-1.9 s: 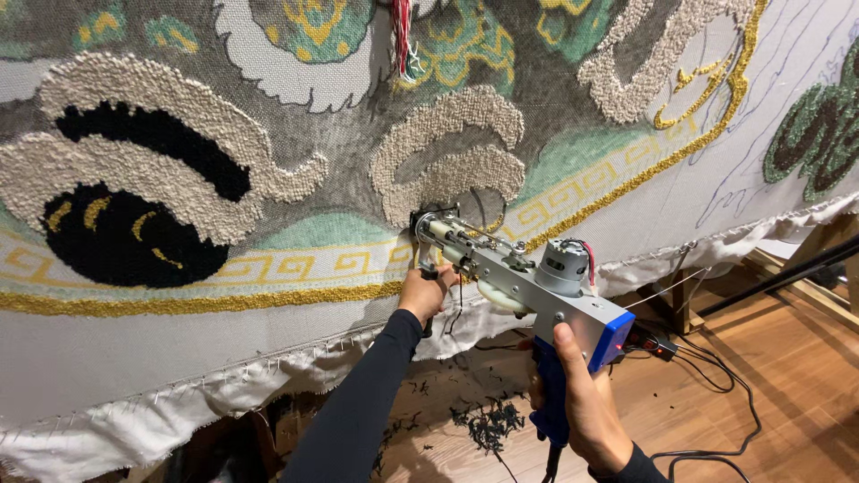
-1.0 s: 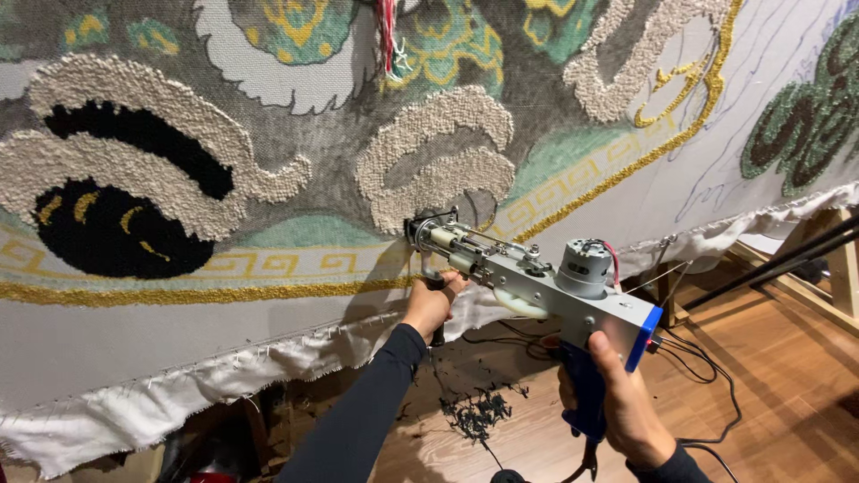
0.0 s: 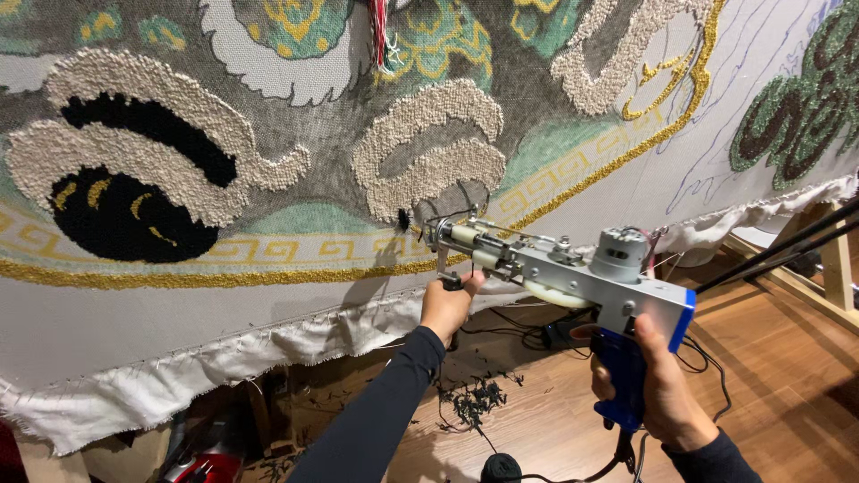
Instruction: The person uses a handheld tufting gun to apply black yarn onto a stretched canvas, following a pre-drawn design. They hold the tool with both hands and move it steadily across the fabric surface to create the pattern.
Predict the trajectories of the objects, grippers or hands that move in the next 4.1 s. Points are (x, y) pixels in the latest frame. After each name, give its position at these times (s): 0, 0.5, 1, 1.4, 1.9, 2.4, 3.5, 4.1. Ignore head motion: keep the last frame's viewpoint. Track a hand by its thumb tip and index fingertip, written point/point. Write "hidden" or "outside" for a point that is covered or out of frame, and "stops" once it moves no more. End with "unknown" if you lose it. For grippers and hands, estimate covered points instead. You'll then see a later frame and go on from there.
silver and blue tufting gun: (588, 287) (559, 285) (553, 283) (551, 282) (534, 277) (512, 276) (567, 298) (537, 304)
black yarn strand: (440, 369) (440, 369) (440, 369) (440, 369) (440, 369) (440, 369) (440, 369) (422, 338)
left hand: (481, 277)/(476, 279) (465, 284)/(462, 292) (461, 284)/(458, 292) (461, 282)/(458, 292) (454, 275)/(449, 278) (441, 266)/(438, 263) (462, 279)/(467, 282) (426, 267)/(433, 270)
right hand: (645, 317)/(576, 332) (609, 312)/(553, 333) (601, 307)/(546, 329) (599, 306)/(543, 328) (578, 302)/(533, 324) (533, 300)/(505, 319) (700, 359)/(591, 328) (421, 357)/(410, 350)

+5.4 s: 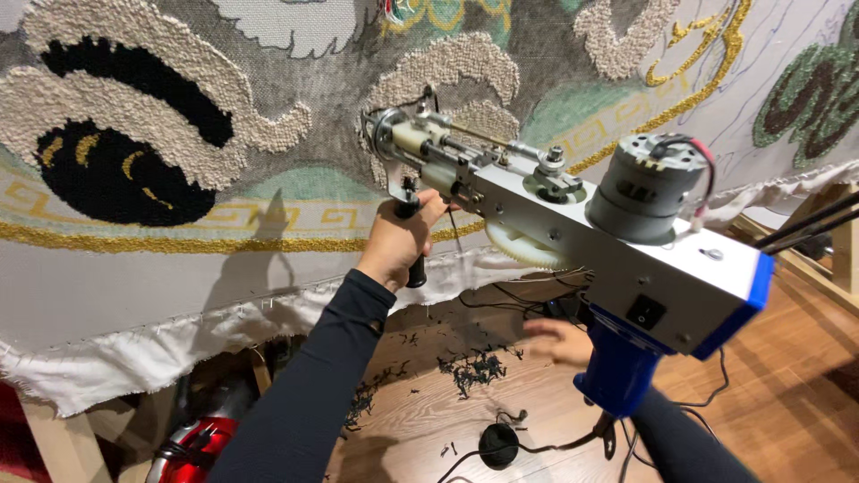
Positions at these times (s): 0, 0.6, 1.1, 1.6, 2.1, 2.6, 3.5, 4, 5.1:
silver and blue tufting gun: (588, 241) (566, 201) (567, 237) (584, 266) (566, 262) (560, 259) (510, 260) stops
left hand: (444, 201)/(442, 197) (448, 221)/(455, 218) (455, 246)/(458, 256) (477, 259)/(473, 264) (471, 257)/(465, 259) (468, 255)/(462, 256) (439, 240)/(439, 247) (436, 238)/(433, 252) (436, 236)/(436, 234)
right hand: (529, 351)/(524, 326) (647, 252)/(599, 235) (600, 271)/(592, 289) (605, 303)/(600, 315) (579, 300)/(571, 311) (570, 293)/(569, 307) (504, 299)/(509, 311) (495, 297)/(496, 311) (494, 294)/(499, 310)

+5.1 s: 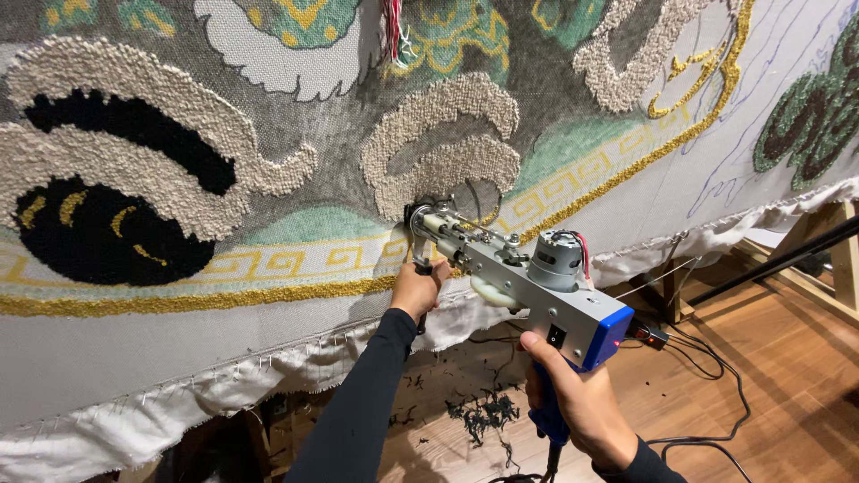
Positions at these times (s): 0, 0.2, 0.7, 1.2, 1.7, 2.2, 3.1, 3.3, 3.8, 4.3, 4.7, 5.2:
silver and blue tufting gun: (532, 294) (532, 293) (536, 293) (536, 294) (575, 292) (634, 305) (596, 312) (593, 311) (584, 306) (568, 298) (551, 299) (539, 299)
left hand: (446, 268)/(445, 265) (448, 265)/(447, 263) (448, 261)/(449, 259) (451, 261)/(447, 265) (472, 278)/(468, 269) (508, 283)/(506, 289) (490, 308)/(486, 317) (488, 310)/(483, 315) (484, 302)/(480, 305) (476, 293)/(470, 292) (469, 294)/(466, 294) (460, 280)/(456, 274)
right hand: (530, 341)/(534, 357) (531, 342)/(532, 356) (532, 339)/(535, 360) (532, 341)/(536, 358) (593, 349)/(590, 373) (663, 368)/(617, 361) (628, 370)/(627, 404) (624, 367)/(624, 402) (612, 361)/(599, 382) (591, 350)/(587, 376) (568, 351)/(554, 357) (549, 348)/(550, 362)

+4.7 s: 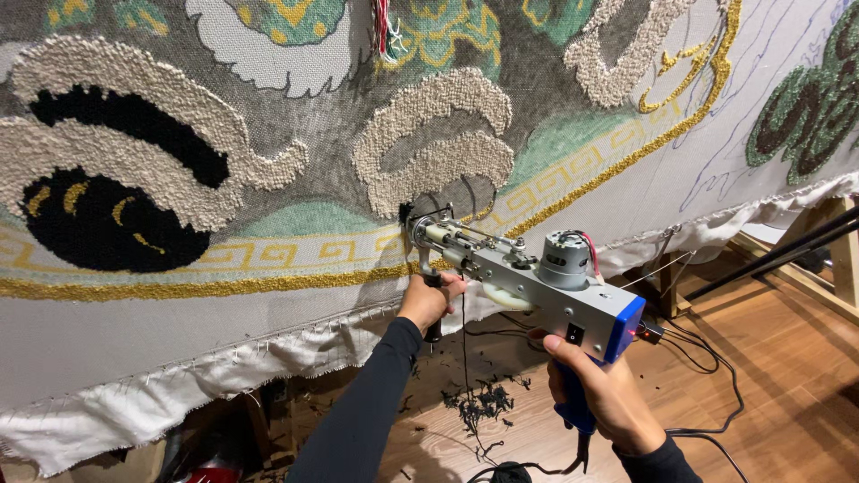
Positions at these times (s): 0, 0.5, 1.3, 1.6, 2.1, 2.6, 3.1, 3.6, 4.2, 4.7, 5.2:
silver and blue tufting gun: (541, 290) (528, 290) (527, 290) (528, 290) (530, 288) (531, 286) (532, 286) (577, 288) (627, 303) (600, 299) (592, 295)
left hand: (463, 285)/(460, 286) (454, 272)/(450, 266) (442, 266)/(443, 276) (443, 262)/(446, 270) (444, 258)/(437, 274) (446, 256)/(445, 256) (436, 256)/(445, 251) (470, 270)/(473, 279) (504, 282)/(496, 296) (486, 302)/(485, 306) (479, 305)/(480, 309)
right hand: (552, 340)/(540, 346) (534, 337)/(536, 351) (528, 335)/(529, 349) (527, 336)/(526, 348) (528, 333)/(527, 347) (527, 331)/(528, 349) (525, 331)/(527, 351) (597, 346)/(594, 370) (654, 365)/(608, 351) (629, 360)/(600, 365) (617, 352)/(606, 372)

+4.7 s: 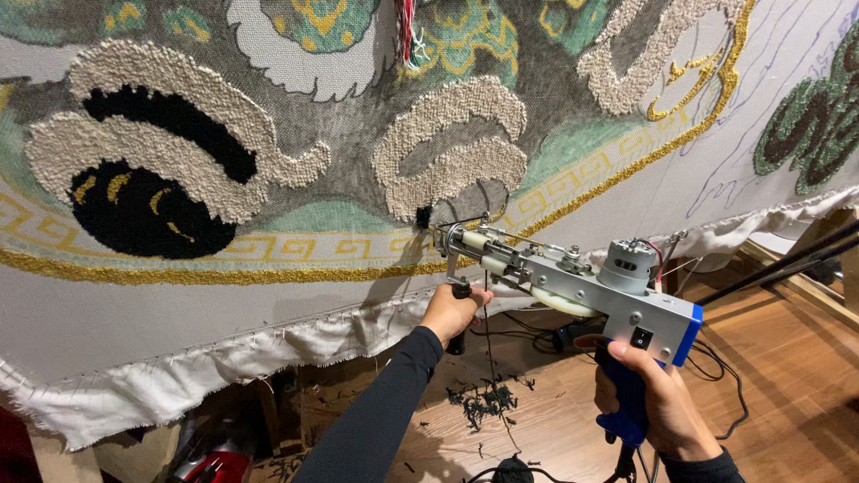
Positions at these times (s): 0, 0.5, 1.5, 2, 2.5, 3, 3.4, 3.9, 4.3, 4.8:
silver and blue tufting gun: (596, 293) (588, 288) (557, 279) (525, 283) (527, 280) (529, 280) stops
left hand: (489, 295)/(488, 299) (483, 297)/(483, 302) (469, 278)/(475, 279) (450, 264)/(451, 271) (448, 258)/(448, 264) (449, 252)/(448, 260) (448, 253)/(447, 260) (449, 250)/(448, 257) stops
right hand: (619, 347)/(593, 353) (608, 339)/(598, 358) (571, 324)/(572, 354) (524, 329)/(523, 336) (523, 323)/(523, 332) (525, 321)/(519, 330) (524, 322)/(519, 334) (521, 316)/(516, 330) stops

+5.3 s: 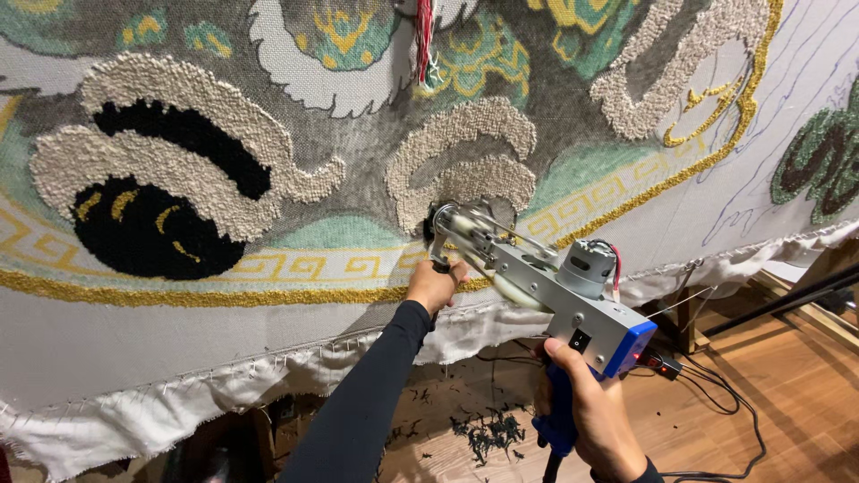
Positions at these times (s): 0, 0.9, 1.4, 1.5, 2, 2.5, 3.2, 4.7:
silver and blue tufting gun: (558, 299) (637, 310) (671, 310) (674, 311) (631, 315) (621, 316) (609, 312) (558, 310)
left hand: (465, 263)/(462, 270) (516, 286)/(495, 284) (531, 278)/(535, 280) (534, 279)/(532, 283) (511, 310)/(514, 314) (506, 318)/(498, 323) (500, 317)/(491, 322) (470, 288)/(468, 295)
right hand: (553, 346)/(543, 359) (667, 370)/(619, 358) (704, 373)/(641, 358) (707, 374)/(642, 356) (665, 375)/(617, 367) (653, 373)/(606, 367) (638, 365)/(591, 367) (564, 356)/(550, 371)

